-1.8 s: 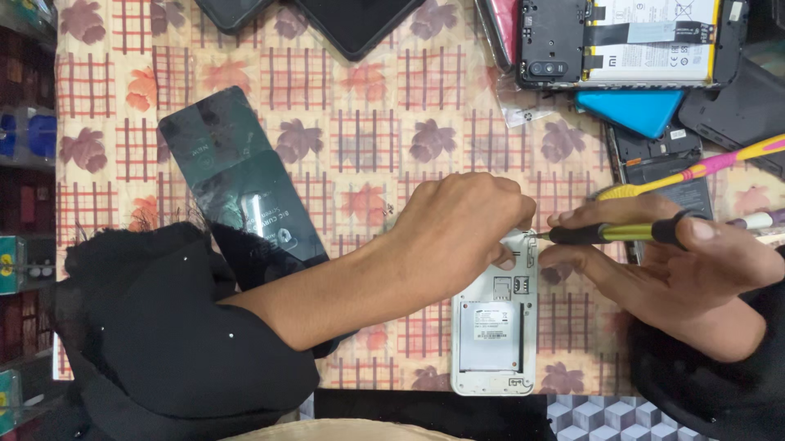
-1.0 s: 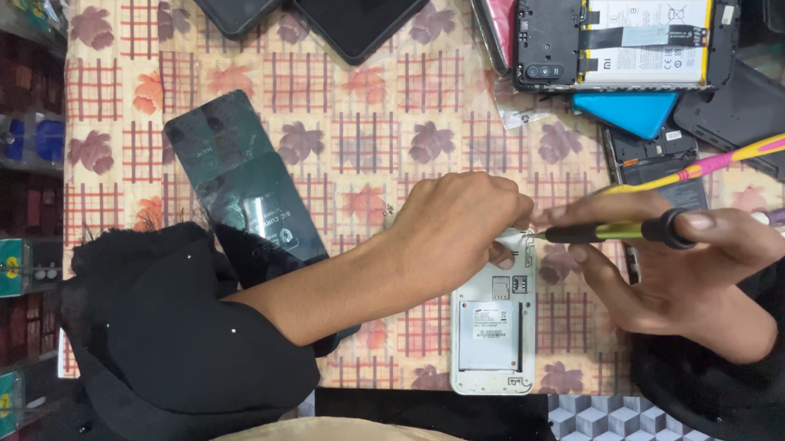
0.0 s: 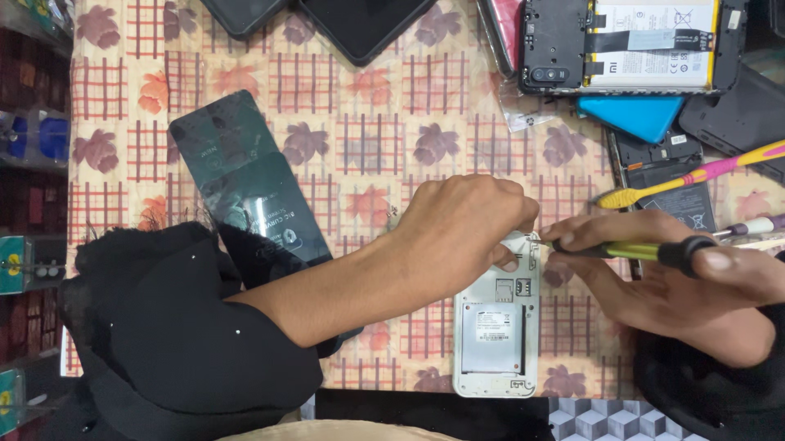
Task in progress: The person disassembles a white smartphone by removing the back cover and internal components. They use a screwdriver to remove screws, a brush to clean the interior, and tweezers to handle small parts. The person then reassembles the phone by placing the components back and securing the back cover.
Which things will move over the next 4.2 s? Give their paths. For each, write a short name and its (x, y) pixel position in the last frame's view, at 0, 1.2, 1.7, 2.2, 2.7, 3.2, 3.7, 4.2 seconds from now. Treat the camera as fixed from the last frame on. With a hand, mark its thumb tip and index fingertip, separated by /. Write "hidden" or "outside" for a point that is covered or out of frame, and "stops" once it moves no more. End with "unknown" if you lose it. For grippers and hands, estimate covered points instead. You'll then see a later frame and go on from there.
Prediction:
black and yellow-green screwdriver: (626, 250) (559, 241) (529, 236) (528, 250) (523, 266) (662, 254) (560, 262) (567, 242)
left hand: (509, 264)/(515, 231) (492, 219)/(497, 205) (486, 218)/(502, 206) (489, 221)/(499, 209) (485, 220)/(496, 208) (471, 203)/(492, 203) (445, 233)/(469, 206) (446, 233)/(508, 171)
right hand: (559, 271)/(579, 233) (513, 247)/(588, 232) (529, 250)/(561, 219) (494, 268)/(548, 240) (499, 260)/(548, 269) (610, 270)/(712, 269) (529, 271)/(598, 245) (537, 255)/(606, 216)

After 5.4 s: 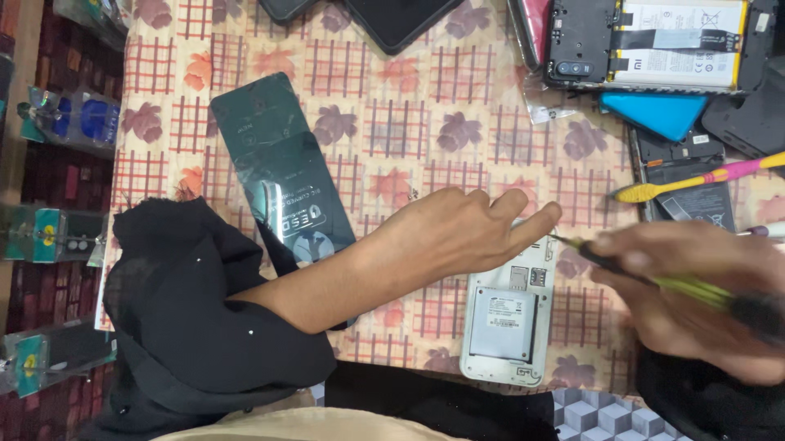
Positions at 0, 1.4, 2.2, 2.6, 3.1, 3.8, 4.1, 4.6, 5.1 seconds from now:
black and yellow-green screwdriver: (675, 283) (596, 273) (599, 266) (636, 245) (619, 264) (607, 289) (612, 289) (618, 287) (606, 309)
left hand: (499, 220)/(554, 196) (481, 244)/(525, 212) (413, 169)/(432, 114) (426, 177)/(448, 148) (514, 258)/(516, 238) stops
right hand: (611, 278)/(643, 251) (563, 281)/(627, 269) (567, 281)/(629, 252) (580, 253)/(664, 239) (668, 259)/(579, 273) (577, 299)/(614, 270) (601, 311)/(596, 281) (584, 311)/(589, 265) (646, 335)/(563, 284)

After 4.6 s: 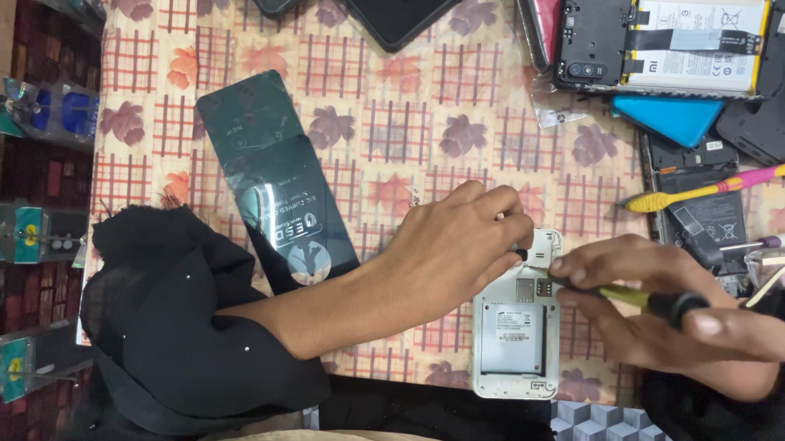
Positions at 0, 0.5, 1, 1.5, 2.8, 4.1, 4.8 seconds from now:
white smartphone body: (516, 314) (517, 315) (514, 324) (506, 325) (515, 310) stops
black and yellow-green screwdriver: (618, 293) (607, 318) (722, 282) (729, 280) (713, 263) (636, 250) (638, 242)
left hand: (514, 266)/(512, 245) (516, 266)/(514, 244) (507, 278)/(483, 283) (525, 279)/(513, 253) (390, 174)/(395, 175) (525, 263)/(527, 242) (523, 276)/(522, 233)
right hand: (583, 316)/(589, 270) (649, 346)/(563, 290) (648, 276)/(666, 244) (648, 262)/(672, 243) (622, 259)/(665, 222) (605, 264)/(678, 253) (596, 260)/(696, 228)

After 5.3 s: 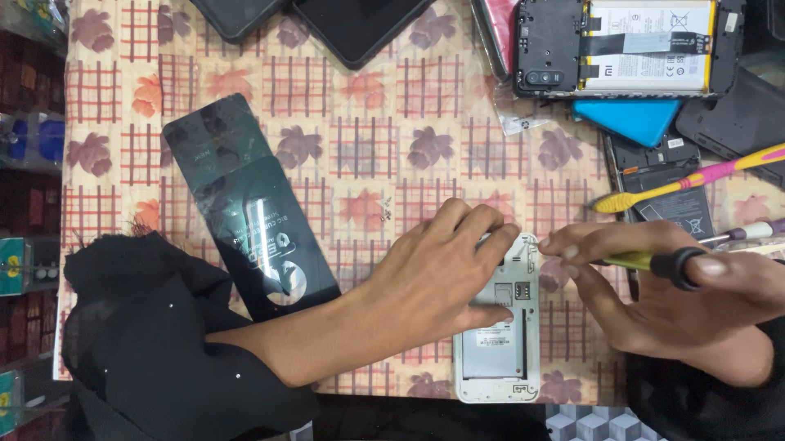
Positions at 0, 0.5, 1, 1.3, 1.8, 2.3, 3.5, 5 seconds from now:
white smartphone body: (498, 321) (497, 320) (499, 321) (499, 320) (500, 321) (500, 322) (499, 321) (509, 293)
black and yellow-green screwdriver: (626, 258) (618, 258) (597, 252) (607, 260) (606, 262) (594, 262) (668, 235) (596, 145)
left hand: (502, 322)/(503, 229) (504, 321)/(505, 229) (505, 322)/(504, 230) (504, 321)/(506, 231) (506, 323)/(506, 231) (507, 322)/(505, 228) (504, 320)/(507, 231) (504, 250)/(519, 197)
right hand: (578, 282)/(628, 238) (575, 277)/(613, 242) (564, 284)/(629, 247) (557, 284)/(570, 244) (560, 281)/(570, 242) (548, 270)/(628, 245) (596, 240)/(680, 202) (543, 251)/(552, 178)

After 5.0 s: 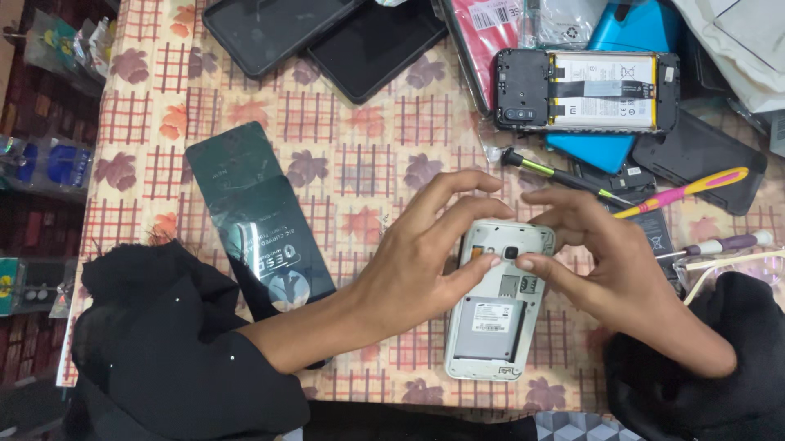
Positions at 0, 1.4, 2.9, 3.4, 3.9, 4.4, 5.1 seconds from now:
white smartphone body: (498, 300) (531, 353) (501, 292) (516, 295) (573, 296) (582, 252) (469, 207)
phone display panel with copper-coloured back: hidden hidden hidden (478, 252) (496, 275) (456, 153) (384, 83)
left hand: (492, 262)/(503, 214) (494, 313)/(492, 274) (473, 231)/(489, 209) (469, 241)/(483, 227) (473, 234)/(461, 240) (409, 152)/(392, 93) (356, 91)/(298, 40)
right hand: (526, 267)/(531, 203) (539, 397)/(622, 319) (503, 288)/(534, 218) (522, 299)/(557, 217) (573, 258)/(595, 173) (594, 232)/(600, 196) (445, 235)/(420, 207)

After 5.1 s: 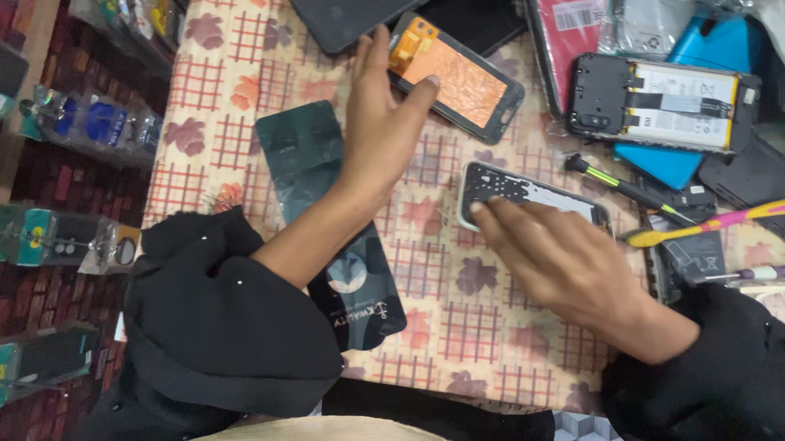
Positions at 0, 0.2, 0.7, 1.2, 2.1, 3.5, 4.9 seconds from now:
white smartphone body: (535, 207) (537, 206) (537, 199) (564, 221) (536, 236) (524, 221) (541, 232)
left hand: (430, 82)/(380, 26) (440, 83)/(391, 16) (477, 121)/(494, 89) (538, 219)/(549, 175) (526, 256)/(511, 203) (517, 234)/(503, 181) (527, 237)/(501, 215)
right hand: (504, 232)/(486, 201) (491, 236)/(467, 208) (507, 221)/(487, 197) (581, 215)/(597, 162) (539, 254)/(569, 191) (580, 195)/(577, 195) (552, 234)/(588, 160)

